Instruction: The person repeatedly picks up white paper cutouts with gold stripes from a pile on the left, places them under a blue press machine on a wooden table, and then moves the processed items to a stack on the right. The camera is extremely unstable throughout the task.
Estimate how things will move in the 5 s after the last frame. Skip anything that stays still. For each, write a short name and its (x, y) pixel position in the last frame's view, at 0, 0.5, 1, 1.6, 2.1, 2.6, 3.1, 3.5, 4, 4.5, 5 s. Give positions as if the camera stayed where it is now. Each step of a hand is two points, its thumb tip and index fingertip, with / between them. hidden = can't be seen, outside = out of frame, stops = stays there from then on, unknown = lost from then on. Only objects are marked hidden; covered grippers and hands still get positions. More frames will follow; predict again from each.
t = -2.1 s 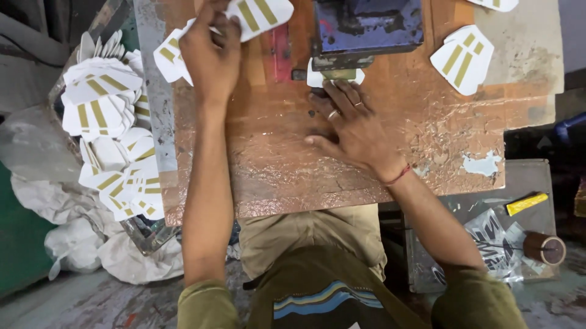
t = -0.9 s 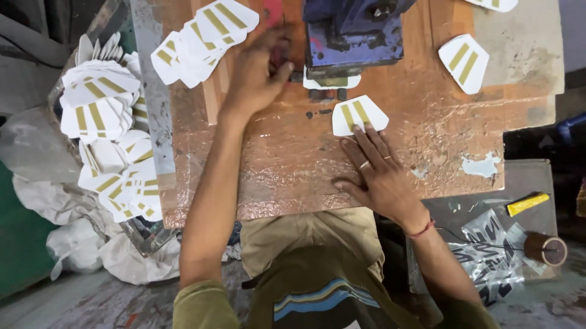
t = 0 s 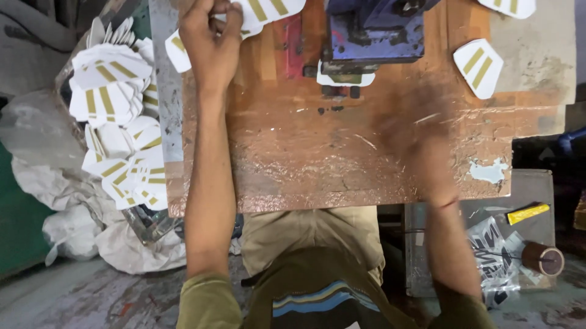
white gold-striped cutout: (270, 7) (254, 14) (245, 13) hidden hidden hidden hidden hidden hidden hidden hidden
white gold-striped cutout: (345, 77) (345, 77) (349, 76) (271, 6) (255, 10) (246, 6) hidden hidden hidden hidden hidden
white gold-striped cutout: (478, 68) (392, 112) (389, 103) (344, 77) (344, 77) (344, 77) (271, 8) (269, 2) (250, 9) (245, 10) hidden
white gold-striped cutout: hidden (473, 73) (473, 73) (473, 73) (469, 71) (372, 118) (345, 73) (345, 77) (345, 77) (347, 76) outside
white gold-striped cutout: hidden hidden hidden hidden hidden (471, 75) (471, 75) (470, 71) (376, 117) (389, 97) (346, 74)
left hand: (230, 8)/outside (227, 15)/outside (320, 68)/(325, 35) (236, 6)/outside (222, 7)/outside (317, 61)/(318, 26) (239, 11)/outside (236, 2)/outside (228, 9)/outside (316, 68)/(322, 43) (237, 8)/outside
right hand: (395, 122)/(406, 92) (400, 132)/(400, 122) (348, 174)/(367, 126) (320, 152)/(327, 110) (477, 90)/(478, 87) (345, 180)/(354, 143) (313, 137)/(321, 95) (429, 96)/(433, 83) (366, 146)/(373, 130) (350, 163)/(368, 118) (318, 136)/(325, 97)

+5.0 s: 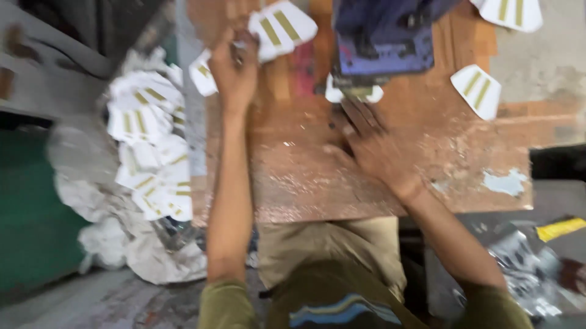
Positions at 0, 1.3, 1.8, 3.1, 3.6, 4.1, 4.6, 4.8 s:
white gold-striped cutout: (282, 27) (258, 39) hidden hidden hidden hidden hidden hidden
white gold-striped cutout: (353, 91) (353, 89) (263, 37) (260, 39) (260, 39) (260, 39) hidden hidden
white gold-striped cutout: (475, 90) (401, 104) (353, 90) (352, 92) (315, 58) (295, 60) (285, 40) (282, 34)
white gold-striped cutout: hidden hidden hidden hidden (454, 115) (396, 85) (353, 92) (353, 93)
fanned stack of striped cutouts: (509, 13) (509, 13) (509, 13) (471, 64) (466, 71) stops
left hand: (254, 38)/(252, 25) (324, 80)/(328, 76) (243, 47)/(227, 8) (317, 78)/(316, 45) (306, 68)/(305, 63) (285, 57)/(280, 51) (264, 38)/(265, 34) (263, 36)/(263, 26)
right hand: (330, 149)/(335, 112) (362, 166)/(376, 120) (332, 156)/(338, 117) (425, 126)/(469, 90) (460, 134)/(445, 136) (359, 139)/(376, 95) (319, 150)/(326, 111) (345, 156)/(352, 115)

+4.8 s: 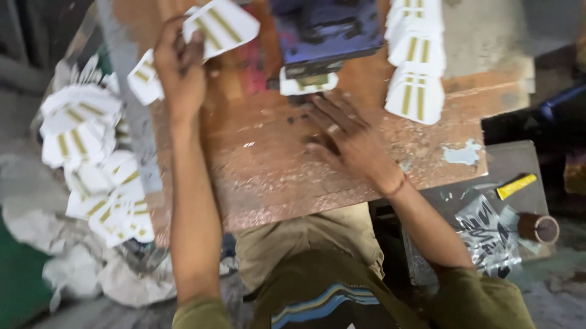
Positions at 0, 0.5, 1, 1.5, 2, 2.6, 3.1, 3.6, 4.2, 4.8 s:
white gold-striped cutout: (222, 27) (218, 26) (214, 25) (188, 35) (188, 35) hidden hidden hidden hidden hidden
white gold-striped cutout: (308, 82) (308, 82) (308, 82) (308, 82) (276, 56) (203, 31) (177, 29) (175, 40) hidden hidden
white gold-striped cutout: (415, 96) (412, 86) (409, 77) (345, 118) (351, 71) (306, 85) (306, 85) (311, 84) (219, 26) (207, 20)
white gold-striped cutout: hidden hidden hidden (421, 70) (421, 70) (421, 70) (345, 120) (357, 105) (311, 84) (307, 79)
fanned stack of striped cutouts: (417, 50) (411, 34) (415, 38) stops
left hand: (201, 31)/(200, 20) (191, 38)/(186, 13) (186, 37)/(186, 12) (228, 54)/(219, 19) (264, 63)/(268, 51) (206, 58)/(202, 37) (206, 42)/(197, 18) (280, 81)/(281, 66) (191, 42)/(186, 27) (182, 37)/(176, 24)
right hand: (308, 149)/(310, 106) (383, 73)/(408, 37) (406, 100)/(409, 83) (337, 147)/(341, 132) (314, 133)/(321, 85) (375, 116)/(389, 85) (347, 144)/(352, 136) (325, 175)/(334, 126) (285, 147)/(287, 101) (275, 145)/(277, 100)

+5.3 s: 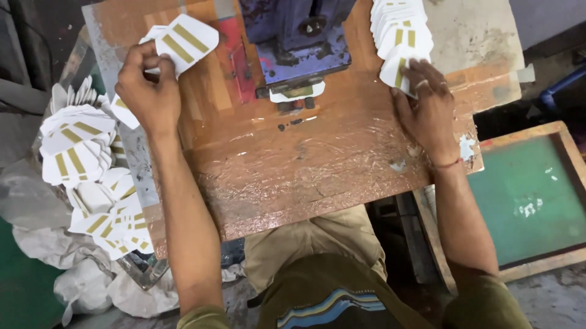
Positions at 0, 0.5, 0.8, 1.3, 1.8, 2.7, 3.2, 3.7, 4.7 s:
white gold-striped cutout: (297, 91) (297, 91) (299, 91) (189, 51) (182, 48) (178, 47) hidden hidden hidden
white gold-striped cutout: (403, 73) (322, 122) (341, 113) (300, 93) (297, 93) (244, 49) (209, 37) (187, 55) hidden
white gold-striped cutout: hidden (402, 80) (402, 80) (402, 80) (400, 73) (307, 84) (298, 93) (298, 93) (202, 43)
white gold-striped cutout: hidden hidden hidden hidden hidden (403, 79) (403, 79) (341, 127) (297, 94)
left hand: (165, 57)/(160, 45) (233, 73)/(232, 50) (268, 86)/(267, 70) (168, 62)/(141, 36) (173, 57)/(146, 32) (223, 59)/(226, 52) (182, 49)/(177, 35) (164, 56)/(139, 34) (176, 51)/(172, 37)
right hand: (394, 88)/(407, 68) (321, 157)/(323, 137) (321, 188)/(324, 140) (280, 148)/(280, 109) (406, 86)/(406, 86) (290, 145)/(292, 100) (341, 135)/(346, 102) (345, 152)/(348, 146) (283, 155)/(281, 115)

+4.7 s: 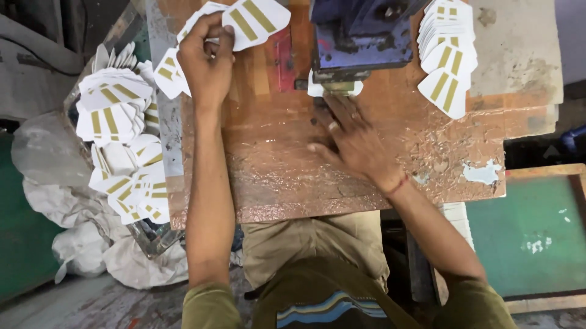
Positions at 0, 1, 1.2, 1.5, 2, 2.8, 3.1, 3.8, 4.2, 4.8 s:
white gold-striped cutout: (256, 20) (224, 22) (224, 22) (224, 22) hidden hidden hidden hidden hidden hidden
white gold-striped cutout: (335, 87) (337, 87) (338, 83) (279, 27) (240, 25) hidden hidden hidden hidden hidden
white gold-striped cutout: (444, 91) (358, 123) (376, 112) (339, 81) stops
loose pile of striped cutouts: (185, 55) (185, 55) (185, 55) (185, 55) (197, 33) (189, 54) (114, 67) (139, 83) (135, 77) (128, 69)
fanned stack of striped cutouts: (448, 55) (448, 55) (448, 55) (448, 55) (448, 55) (448, 55) (448, 55) (448, 55) (448, 55) (451, 33)
left hand: (226, 25)/(225, 11) (298, 72)/(298, 38) (309, 71)/(309, 50) (250, 33)/(254, 19) (227, 22)/outside (209, 41)/(165, 26) (130, 50)/(88, 51) (126, 62)/(81, 30) (152, 34)/outside (266, 31)/outside
right hand: (310, 145)/(315, 105) (339, 178)/(345, 146) (343, 179)/(357, 133) (312, 141)/(320, 99) (308, 190)/(310, 154) (317, 187)/(314, 164) (316, 184)/(316, 163) (316, 184)/(316, 165) (315, 180)/(317, 162) (436, 40)/(476, 3)

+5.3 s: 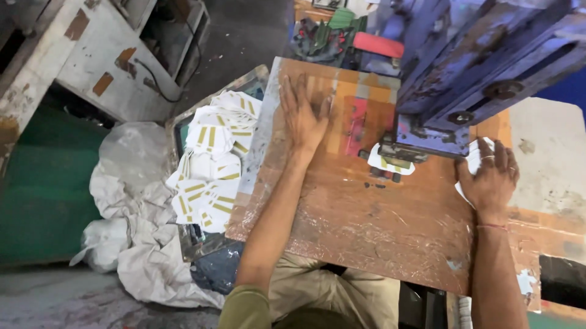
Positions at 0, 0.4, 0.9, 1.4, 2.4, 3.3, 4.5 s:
white gold-striped cutout: (391, 162) (391, 162) (391, 162) (391, 162) (391, 162) (352, 106) (332, 107)
white gold-striped cutout: hidden hidden hidden hidden (421, 204) (392, 162) (393, 164)
white gold-striped cutout: hidden hidden hidden hidden (487, 181) (487, 181) (419, 202)
left hand: (328, 103)/(303, 76) (248, 95)/(282, 72) (302, 91)/(263, 69) (302, 93)/(268, 67) (330, 111)/(330, 89) (327, 106)/(335, 96) (369, 145)/(376, 120)
right hand: (459, 159)/(479, 142) (460, 161)/(482, 148) (461, 161)/(482, 150) (467, 161)/(489, 146) (427, 225)/(425, 217) (360, 201)/(372, 171) (379, 250)/(397, 216)

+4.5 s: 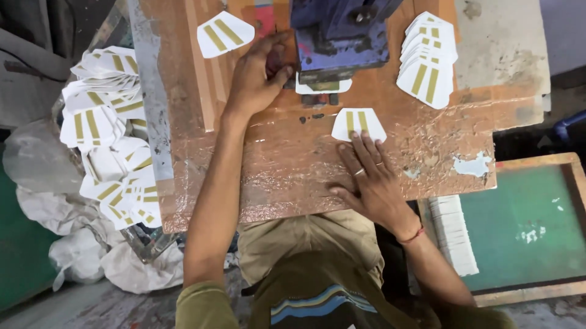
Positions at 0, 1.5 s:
white gold-striped cutout: (358, 124) (320, 85)
white gold-striped cutout: (426, 82) (346, 121)
left hand: (289, 69)/(286, 33) (256, 63)/(255, 28)
right hand: (332, 188)/(341, 146) (341, 162)/(347, 141)

